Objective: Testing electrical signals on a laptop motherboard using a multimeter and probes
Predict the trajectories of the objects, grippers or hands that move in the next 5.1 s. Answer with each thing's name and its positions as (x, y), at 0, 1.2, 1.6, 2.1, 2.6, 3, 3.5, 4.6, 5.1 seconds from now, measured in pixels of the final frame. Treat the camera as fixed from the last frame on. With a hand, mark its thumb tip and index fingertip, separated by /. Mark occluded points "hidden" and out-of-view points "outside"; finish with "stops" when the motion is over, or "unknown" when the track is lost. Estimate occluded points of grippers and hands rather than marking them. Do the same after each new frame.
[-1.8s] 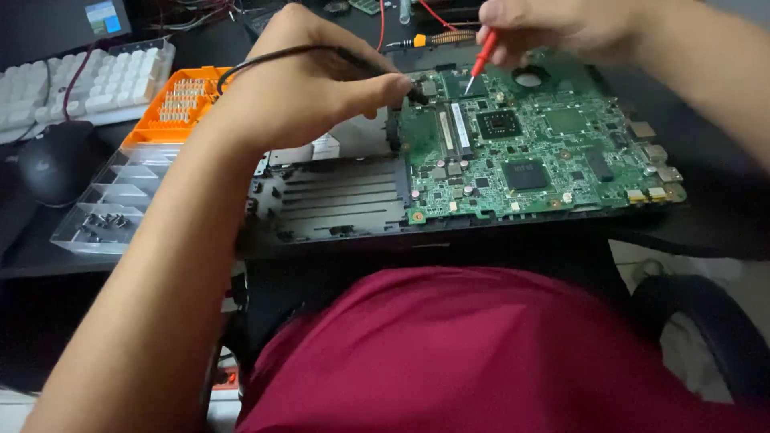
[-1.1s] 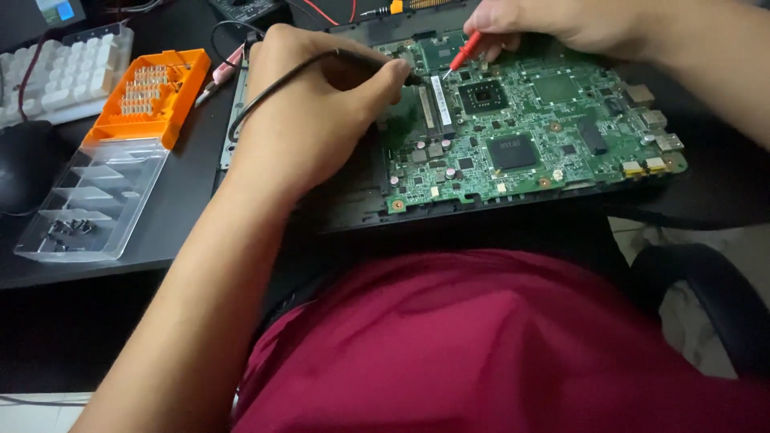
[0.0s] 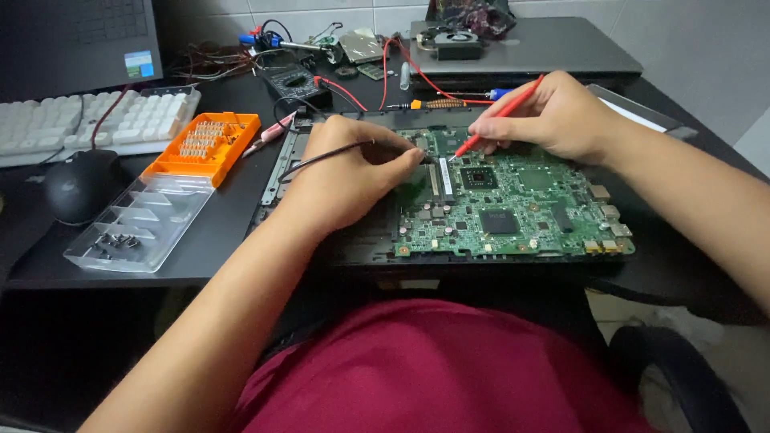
black multimeter probe: (399, 150) (401, 164) (402, 164) (403, 167) (401, 171) (399, 154) (401, 170) stops
left hand: (419, 153)/(416, 156) (417, 168)/(420, 159) (419, 167)/(421, 158) (423, 170)/(421, 162) (426, 177)/(423, 178) (427, 158)/(420, 156) (428, 172)/(422, 175) (418, 177)/(419, 167) (420, 173)/(421, 166)

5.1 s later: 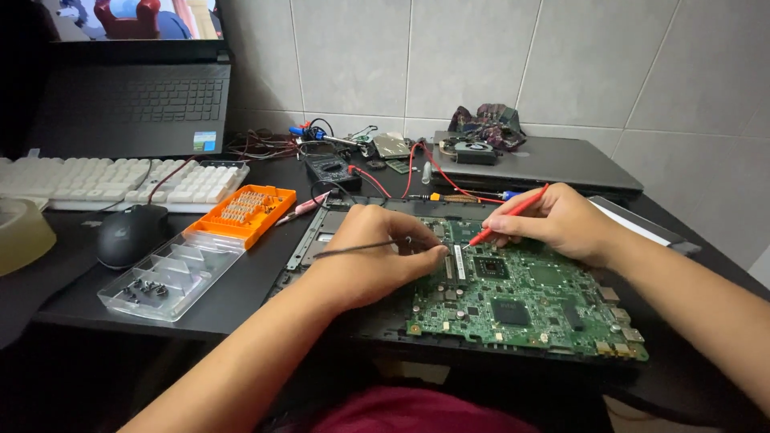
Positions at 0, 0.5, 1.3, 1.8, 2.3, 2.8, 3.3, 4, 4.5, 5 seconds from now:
black multimeter probe: (421, 244) (422, 247) (424, 248) (423, 247) (424, 256) (429, 260) (430, 267) (404, 257) (414, 281) (406, 239)
left hand: (439, 251)/(440, 244) (438, 254)/(442, 247) (440, 252)/(443, 247) (439, 253)/(442, 249) (443, 264)/(442, 255) (445, 268)/(444, 260) (445, 274)/(443, 266) (417, 274)/(426, 266) (418, 281)/(428, 274) (424, 258)/(420, 257)
right hand: (491, 228)/(486, 228) (490, 230)/(483, 229) (493, 232)/(485, 233) (491, 231)/(484, 232) (491, 231)/(483, 232) (492, 233)/(485, 232) (493, 237)/(485, 234) (489, 240)/(482, 237) (487, 235)/(483, 242) (485, 234)/(481, 244)

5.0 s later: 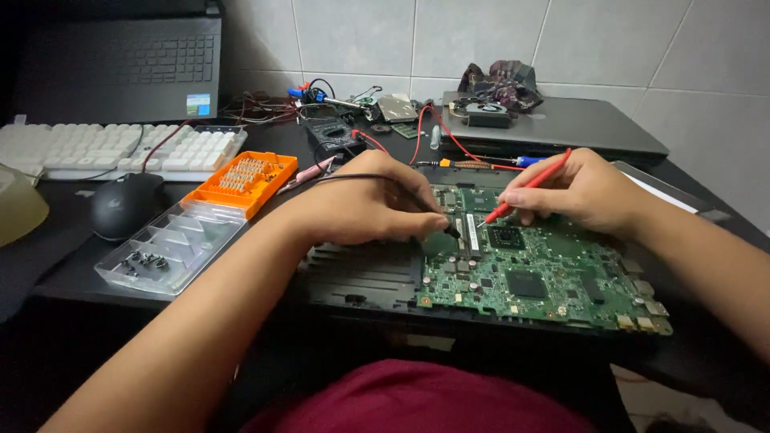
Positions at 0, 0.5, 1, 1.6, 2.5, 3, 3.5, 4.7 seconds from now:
red multimeter probe: (525, 189) (524, 189) (527, 191) (529, 195) (531, 196) (531, 203) (529, 207) (526, 206)
black multimeter probe: (423, 206) (428, 219) (432, 219) (431, 220) (430, 230) (433, 236) (432, 231) (430, 228)
left hand: (443, 227)/(439, 225) (444, 235)/(446, 234) (452, 234)/(453, 239) (449, 238)/(457, 234) (451, 243)/(456, 242) (454, 250)/(457, 244) (452, 242)/(454, 246) (449, 239)/(450, 246)
right hand: (507, 200)/(501, 211) (508, 201)/(501, 206) (511, 201)/(502, 211) (512, 207)/(502, 216) (512, 215)/(505, 213) (513, 220)/(504, 225) stops

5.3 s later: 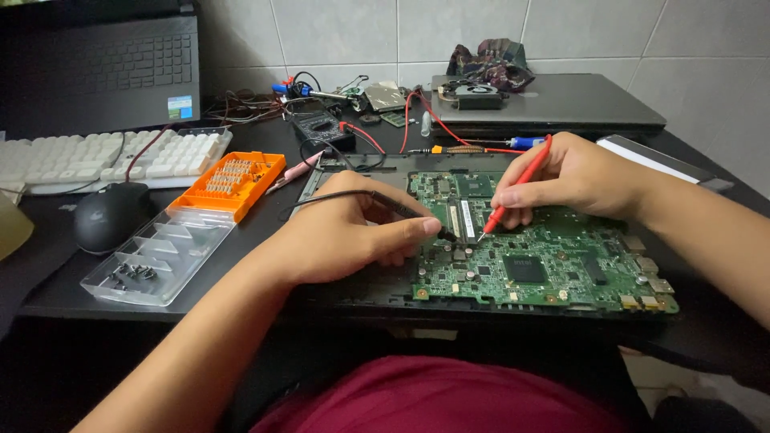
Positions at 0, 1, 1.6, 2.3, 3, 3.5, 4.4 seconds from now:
red multimeter probe: (517, 188) (495, 203) (489, 202) (484, 200) stops
black multimeter probe: (416, 216) (405, 214) (400, 225) (388, 221) (390, 223) stops
left hand: (434, 227)/(437, 236) (433, 227)/(427, 239) (426, 238)/(410, 270) (416, 229)/(393, 268) (414, 232)/(395, 268) (418, 240)/(399, 273) (416, 241)/(395, 278)
right hand: (504, 202)/(496, 212) (478, 223)/(469, 231) (467, 214)/(465, 229) (466, 216)/(464, 227) (459, 219)/(461, 228) stops

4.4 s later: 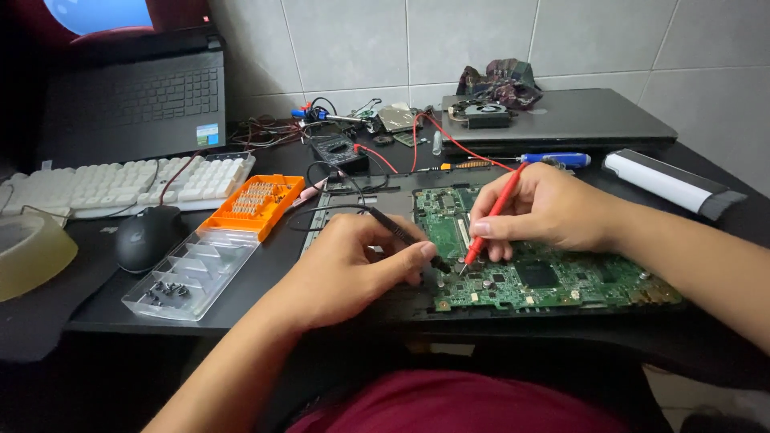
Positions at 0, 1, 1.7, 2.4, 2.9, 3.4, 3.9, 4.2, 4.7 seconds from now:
left hand: (432, 250)/(413, 286) (432, 259)/(418, 287) (433, 259)/(428, 279) (430, 260)/(425, 277) (433, 256)/(418, 287) (433, 258)/(417, 293) (436, 256)/(433, 271) (440, 254)/(439, 269) (442, 256)/(439, 277)

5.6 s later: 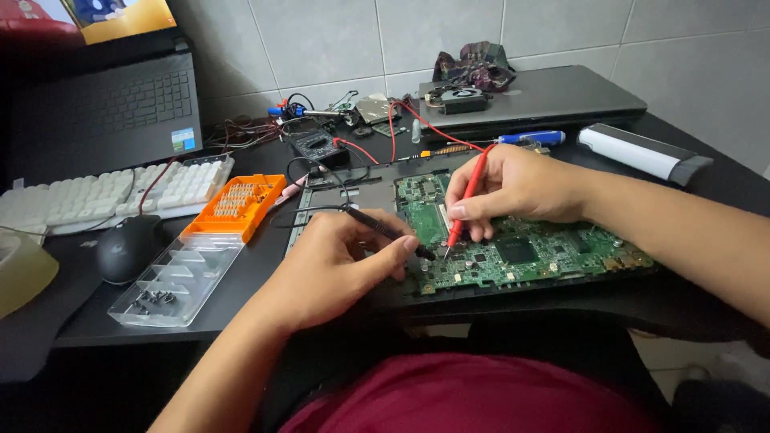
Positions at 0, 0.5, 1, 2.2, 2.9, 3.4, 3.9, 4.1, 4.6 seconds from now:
left hand: (415, 240)/(411, 266) (412, 243)/(414, 257) (415, 243)/(414, 259) (411, 245)/(396, 287) (414, 250)/(410, 273) stops

